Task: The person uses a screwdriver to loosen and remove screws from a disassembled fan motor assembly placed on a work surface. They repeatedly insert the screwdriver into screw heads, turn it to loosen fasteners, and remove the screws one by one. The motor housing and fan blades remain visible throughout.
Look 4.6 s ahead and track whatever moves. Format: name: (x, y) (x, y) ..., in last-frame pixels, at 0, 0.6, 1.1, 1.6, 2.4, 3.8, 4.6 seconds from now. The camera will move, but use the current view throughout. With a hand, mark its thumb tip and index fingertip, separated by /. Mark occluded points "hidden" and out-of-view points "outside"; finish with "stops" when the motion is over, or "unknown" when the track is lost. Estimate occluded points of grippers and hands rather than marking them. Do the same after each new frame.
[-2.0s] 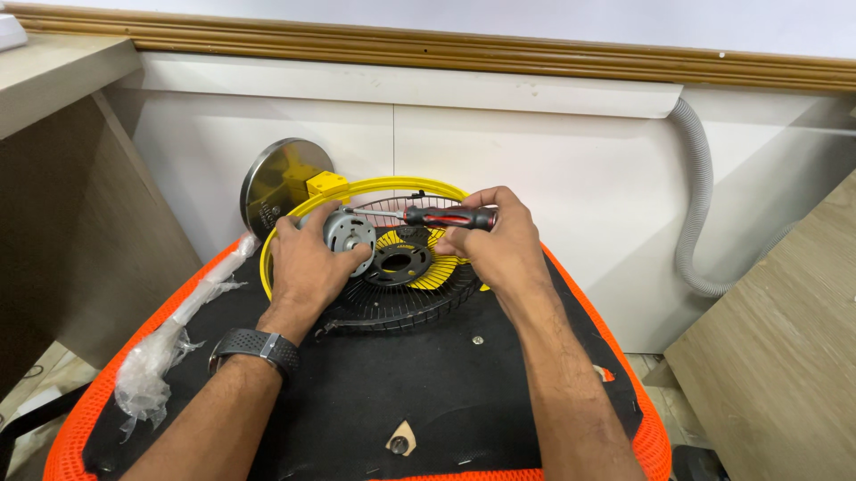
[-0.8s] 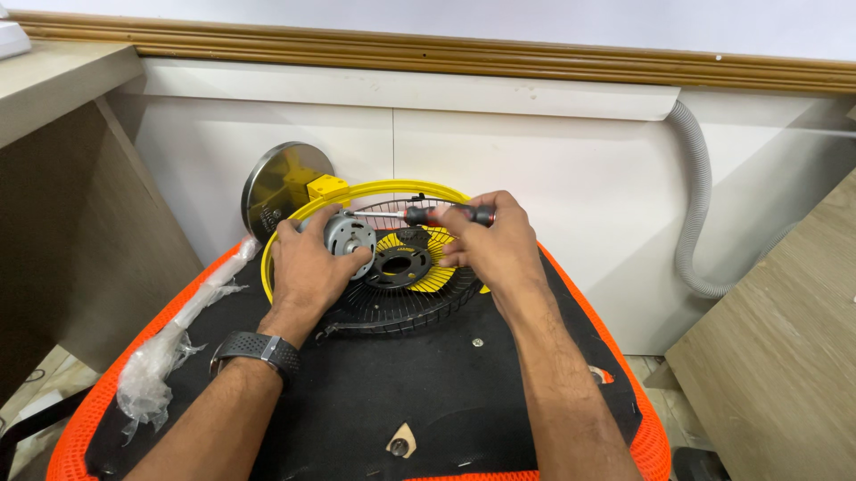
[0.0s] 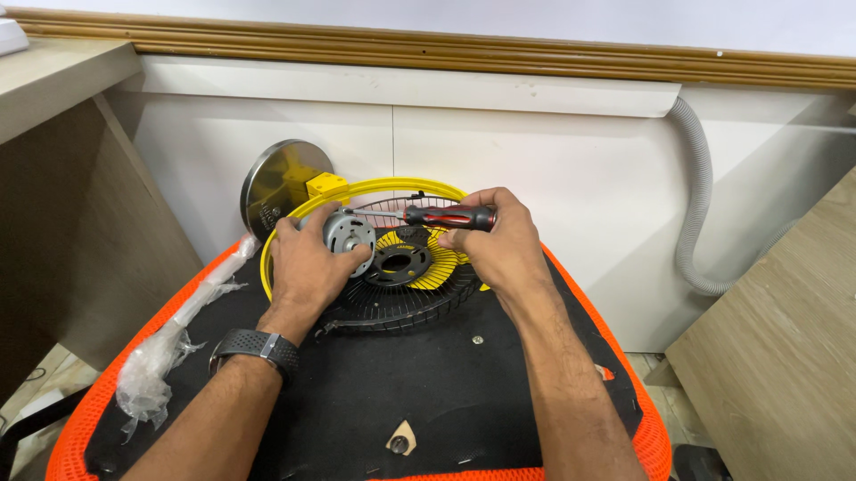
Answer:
silver fan motor: (346, 237) (347, 238) (347, 238) (348, 234) (330, 237) (323, 240) (323, 240)
left hand: (366, 254)/(334, 207) (367, 256)/(334, 208) (366, 256)/(333, 210) (366, 256)/(336, 206) (394, 239)/(391, 198) (413, 229)/(410, 195) (411, 231)/(412, 203)
right hand: (438, 233)/(461, 203) (447, 223)/(465, 208) (474, 193)/(475, 210) (473, 195)/(478, 220) (459, 182)/(476, 212) (440, 206)/(464, 223) (447, 231)/(465, 206)

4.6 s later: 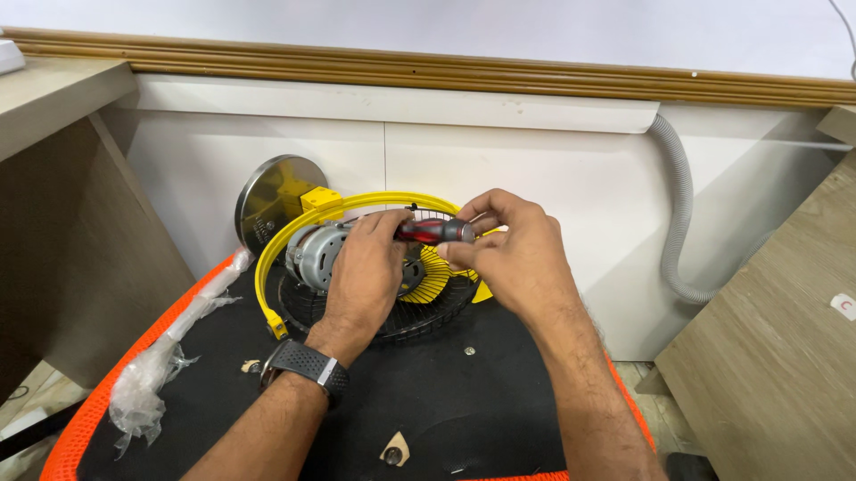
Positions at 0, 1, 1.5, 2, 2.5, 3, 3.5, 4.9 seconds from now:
right hand: (441, 244)/(458, 220) (448, 241)/(468, 250) (440, 273)/(465, 229) (445, 253)/(461, 236) (440, 241)/(459, 248) (423, 267)/(440, 221) (440, 242)/(454, 225) (443, 250)/(454, 229)

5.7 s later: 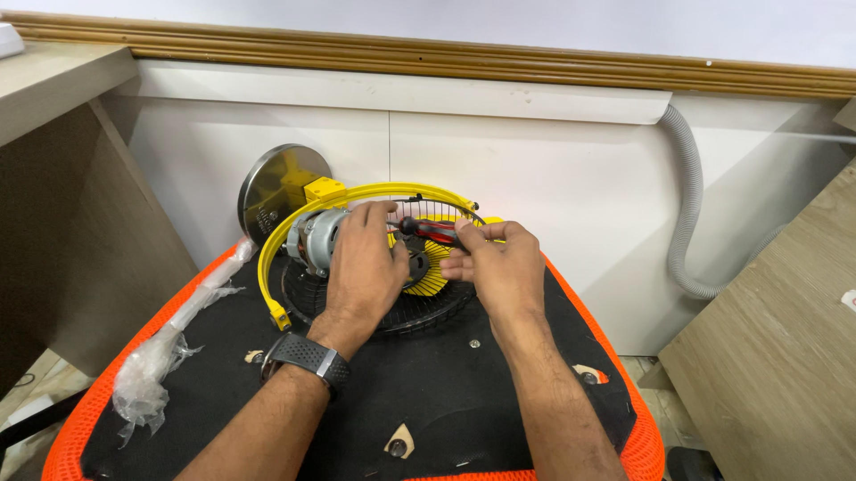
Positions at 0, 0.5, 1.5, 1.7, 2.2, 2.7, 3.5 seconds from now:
red and black screwdriver: (424, 230) (404, 226) (414, 220) (409, 221) (404, 224) stops
silver fan motor: (318, 240) (334, 239) stops
left hand: (398, 246)/(390, 206) (346, 262)/(295, 243) (353, 256)/(296, 232) stops
right hand: (465, 219)/(469, 233) (457, 219)/(453, 209) (470, 224)/(469, 205) (462, 222)/(461, 203) (457, 227)/(455, 206) (460, 237)/(456, 209) (452, 235)/(457, 218)

